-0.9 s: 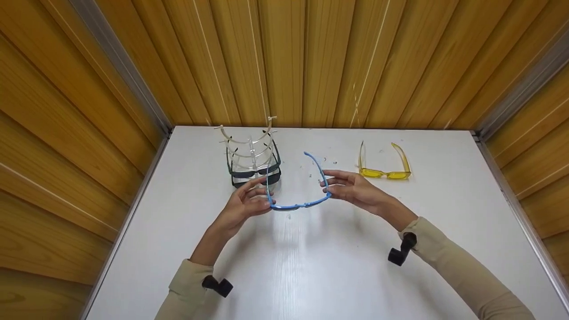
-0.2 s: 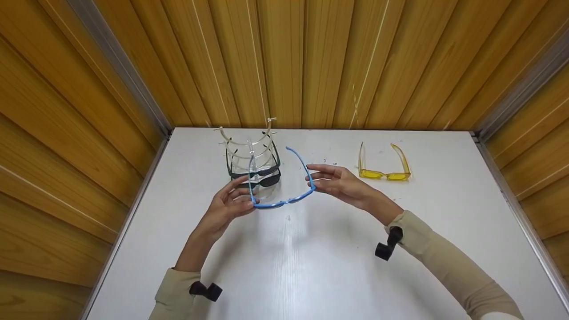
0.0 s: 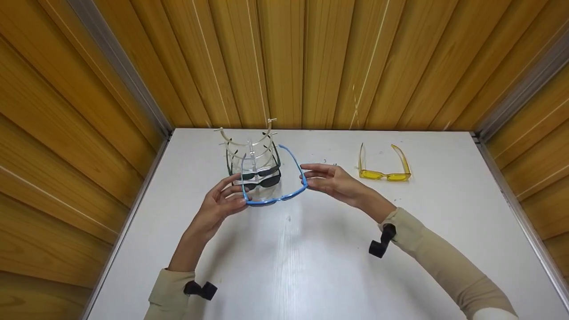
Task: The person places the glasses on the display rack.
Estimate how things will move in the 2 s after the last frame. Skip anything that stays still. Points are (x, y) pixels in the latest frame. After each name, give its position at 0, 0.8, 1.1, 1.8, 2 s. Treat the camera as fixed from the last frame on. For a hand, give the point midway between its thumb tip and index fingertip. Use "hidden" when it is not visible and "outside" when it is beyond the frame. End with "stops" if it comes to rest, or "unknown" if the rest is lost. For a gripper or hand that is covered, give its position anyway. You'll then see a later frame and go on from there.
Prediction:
blue-framed sunglasses: (277, 198) (259, 184) (257, 177) (251, 164) (251, 163)
left hand: (248, 191) (233, 176) (230, 171) (225, 159) (226, 158)
right hand: (310, 178) (294, 168) (290, 163) (286, 152) (285, 151)

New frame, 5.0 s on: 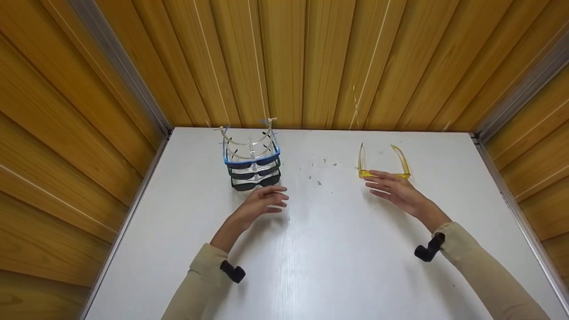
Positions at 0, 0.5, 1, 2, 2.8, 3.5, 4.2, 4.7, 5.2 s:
yellow glasses: (385, 174) (385, 174) (385, 174) (385, 174) (384, 176) (383, 188) (374, 195) (357, 197) (346, 193)
left hand: (289, 197) (311, 189) (328, 186) (360, 169) (368, 168) (360, 173) (352, 182) (333, 185) (322, 181)
right hand: (376, 179) (393, 183) (409, 188) (422, 173) (415, 174) (410, 182) (403, 188) (387, 188) (379, 184)

